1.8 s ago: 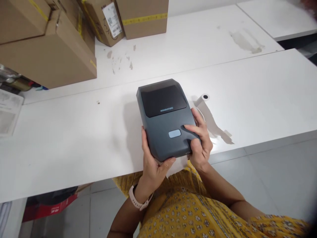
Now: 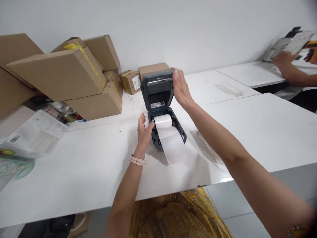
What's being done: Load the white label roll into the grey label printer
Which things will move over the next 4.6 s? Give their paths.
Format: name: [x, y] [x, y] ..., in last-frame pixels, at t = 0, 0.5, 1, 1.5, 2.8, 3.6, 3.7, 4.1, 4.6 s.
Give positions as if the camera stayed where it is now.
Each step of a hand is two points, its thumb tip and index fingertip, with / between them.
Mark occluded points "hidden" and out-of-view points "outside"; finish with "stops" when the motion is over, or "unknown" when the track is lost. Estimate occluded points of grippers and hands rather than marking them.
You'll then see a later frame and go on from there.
grey label printer: [164, 119] [161, 113] stops
wide white label roll: [163, 122] [163, 122] [163, 121] [191, 105] [184, 114] stops
small narrow white paper roll: [200, 130] [200, 130] [200, 130] [200, 130] [204, 102] [164, 126] stops
left hand: [152, 120]/[143, 113] [155, 127]/[147, 117] [156, 128]/[142, 114] [155, 127]/[142, 115] [155, 127]/[145, 116] [156, 126]/[150, 117] stops
right hand: [175, 72]/[168, 70] [159, 95]/[157, 88] [159, 129]/[156, 118] [180, 109]/[176, 97] [214, 98]/[193, 96] [162, 125]/[156, 126] [162, 126]/[156, 126] [163, 132]/[157, 127] [163, 144]/[160, 132]

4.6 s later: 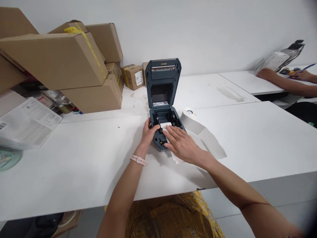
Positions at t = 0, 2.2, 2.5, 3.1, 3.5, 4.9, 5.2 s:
grey label printer: [165, 110] [167, 115] [171, 124] [168, 125] [168, 125] [169, 124] [172, 123]
left hand: [159, 125]/[154, 117] [170, 142]/[154, 114] [156, 138]/[150, 116] [166, 131]/[151, 112] [165, 130]/[150, 115] [146, 119]/[148, 119] [151, 127]/[153, 124]
right hand: [164, 144]/[162, 132] [196, 55]/[173, 68] [195, 111]/[176, 118] [164, 129]/[156, 119] [170, 124]/[165, 113] [172, 136]/[170, 132] [194, 138]/[193, 121]

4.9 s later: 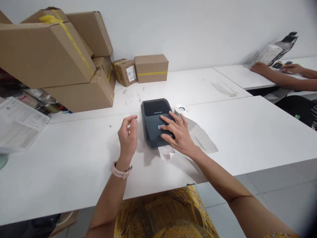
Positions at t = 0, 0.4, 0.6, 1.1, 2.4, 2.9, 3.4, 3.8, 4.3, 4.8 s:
grey label printer: [158, 122] [161, 121] [160, 121] [157, 115] [156, 108] stops
wide white label roll: [181, 111] [181, 111] [181, 111] [181, 111] [181, 111] [181, 111] [181, 111] [181, 111] [183, 104] [155, 116]
small narrow white paper roll: [158, 123] [158, 123] [158, 123] [158, 123] [157, 124] [224, 91] [203, 113] [191, 124] stops
left hand: [134, 119]/[137, 118] [141, 126]/[144, 122] [144, 128]/[144, 121] [147, 130]/[144, 122] [146, 128]/[152, 127] [147, 125]/[149, 128] stops
right hand: [161, 135]/[160, 131] [182, 136]/[182, 118] [179, 135]/[180, 116] [173, 104]/[177, 80] [155, 125]/[151, 124] [222, 98]/[214, 87] unknown

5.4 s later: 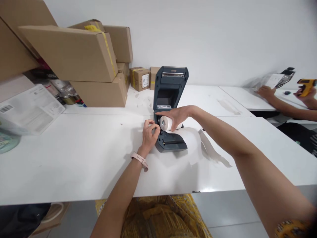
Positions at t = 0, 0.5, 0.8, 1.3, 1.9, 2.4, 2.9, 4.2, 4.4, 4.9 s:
grey label printer: [170, 111] [170, 111] [170, 111] [170, 114] [171, 116] [172, 118] [171, 127] [168, 126] stops
left hand: [158, 127]/[159, 130] [158, 126]/[159, 130] [157, 127]/[160, 130] [158, 127]/[159, 130] [166, 129]/[169, 116] [176, 157]/[185, 148] [185, 172]/[191, 167] [202, 137]/[204, 111] [199, 133]/[199, 107] [176, 161]/[170, 166]
right hand: [173, 132]/[156, 112] [168, 128]/[156, 112] [167, 129]/[159, 118] [178, 61]/[168, 63] [183, 81]/[173, 73] [186, 96]/[176, 86] [181, 144]/[173, 132] [186, 113]/[182, 124] [190, 115]/[183, 127] [187, 134]/[175, 130]

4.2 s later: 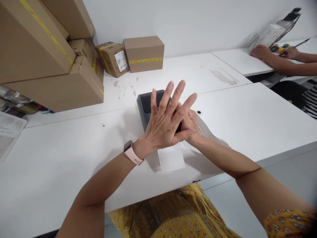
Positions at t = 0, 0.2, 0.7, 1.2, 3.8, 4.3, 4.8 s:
grey label printer: [156, 116] [156, 116] [156, 116] [156, 116] [157, 105] stops
left hand: [196, 135]/[196, 98] [193, 129]/[189, 93] [170, 164]/[165, 167] [174, 164]/[166, 172] [149, 131]/[142, 120] [143, 124]/[139, 118] [146, 122]/[145, 117]
right hand: [172, 104]/[171, 118] [179, 106]/[172, 122] [178, 130]/[163, 126] [171, 131]/[162, 127] [175, 23]/[160, 34] [163, 92]/[160, 90] [158, 123]/[145, 110]

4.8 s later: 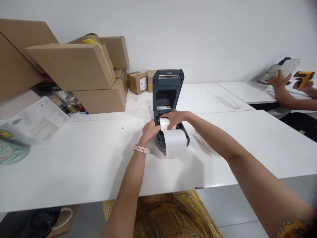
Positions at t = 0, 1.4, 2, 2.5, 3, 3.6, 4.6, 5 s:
wide white label roll: [168, 123] [187, 117] stops
left hand: [158, 127]/[157, 124] [158, 127]/[158, 125] [158, 127]/[158, 124] [158, 127]/[158, 125] [158, 127]/[158, 124] [159, 126]/[157, 123] [184, 136]/[181, 131] [180, 141]/[178, 132]

